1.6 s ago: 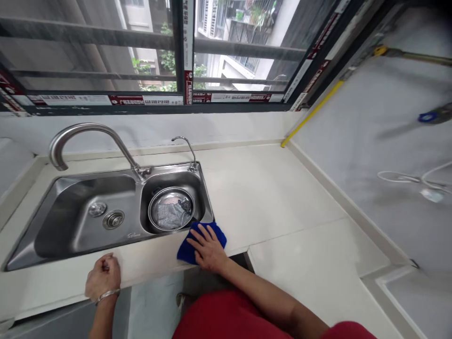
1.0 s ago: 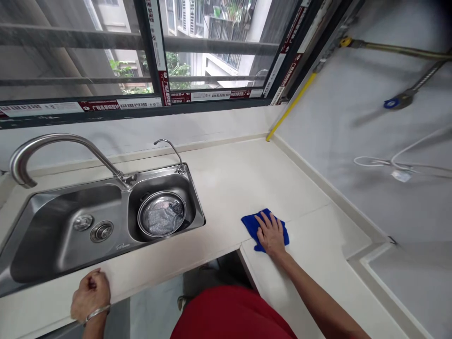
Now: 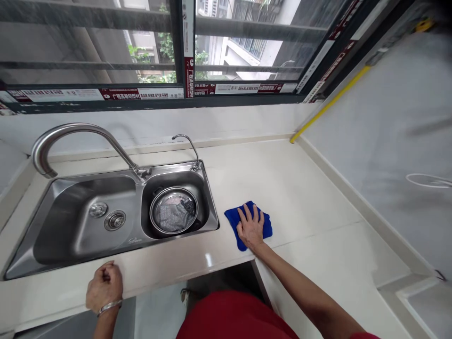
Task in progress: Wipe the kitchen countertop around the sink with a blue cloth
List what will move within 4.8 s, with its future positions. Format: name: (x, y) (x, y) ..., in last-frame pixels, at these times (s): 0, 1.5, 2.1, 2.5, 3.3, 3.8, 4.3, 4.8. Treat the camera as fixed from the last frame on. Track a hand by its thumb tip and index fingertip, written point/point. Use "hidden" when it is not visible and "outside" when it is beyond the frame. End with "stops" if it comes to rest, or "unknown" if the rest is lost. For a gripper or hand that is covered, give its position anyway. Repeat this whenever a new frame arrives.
blue cloth: (248, 224) (213, 157) (213, 167) (214, 175) (213, 179) (214, 172) (213, 168) (215, 178)
left hand: (110, 265)/(111, 264) (106, 270)/(105, 274) (106, 271)/(105, 272) (107, 270)/(108, 271) stops
right hand: (239, 223)/(239, 209) (206, 155)/(207, 148) (204, 172)/(201, 168) (204, 181)/(201, 177) (204, 184)/(200, 181) (205, 174)/(201, 168) (203, 171)/(201, 165) (206, 182)/(204, 177)

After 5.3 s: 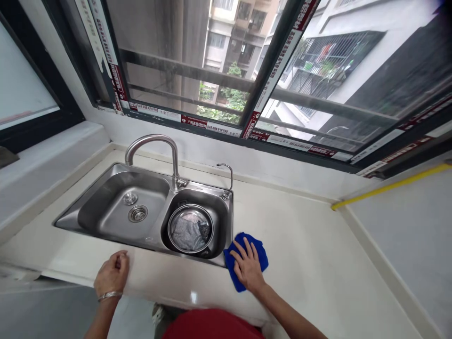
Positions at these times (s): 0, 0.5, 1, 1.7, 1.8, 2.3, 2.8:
blue cloth: (246, 260) (245, 261) (244, 216) (246, 228) (247, 246) (234, 292) (161, 279)
left hand: (124, 255)/(125, 254) (125, 254)/(126, 254) (125, 255)/(124, 254) (124, 255)/(125, 254) (124, 256)/(125, 255) (125, 260)/(130, 257) (83, 314)/(95, 310)
right hand: (235, 263)/(229, 253) (236, 264)/(229, 258) (235, 216)/(232, 211) (236, 230)/(232, 224) (235, 248)/(232, 241) (222, 293)/(220, 272) (147, 296)/(141, 274)

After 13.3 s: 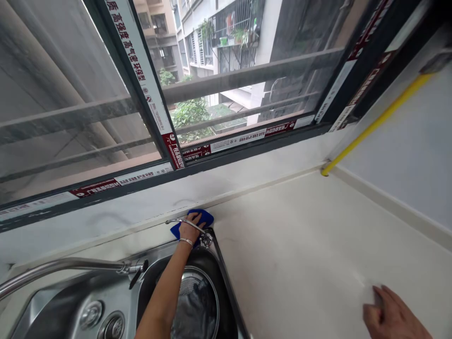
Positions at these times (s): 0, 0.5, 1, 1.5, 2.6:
blue cloth: (192, 223) (199, 221) (163, 240) (192, 223) (175, 238)
left hand: (203, 222)/(201, 214) (207, 223)/(210, 214) (173, 230)/(170, 223) (201, 223)/(202, 214) (182, 228)/(178, 221)

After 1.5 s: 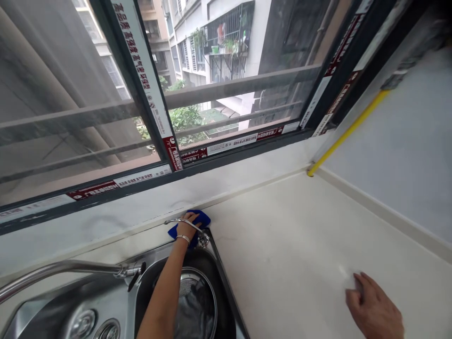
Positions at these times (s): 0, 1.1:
blue cloth: (189, 224) (173, 239)
left hand: (199, 223)/(199, 215) (179, 229)/(175, 223)

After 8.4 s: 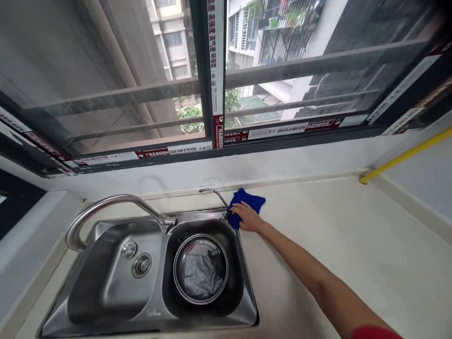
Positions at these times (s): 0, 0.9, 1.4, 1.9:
blue cloth: (245, 208) (251, 245) (277, 302) (289, 314)
right hand: (243, 223)/(231, 216) (252, 272)/(240, 262) (288, 335)/(270, 317) (292, 336)/(278, 316)

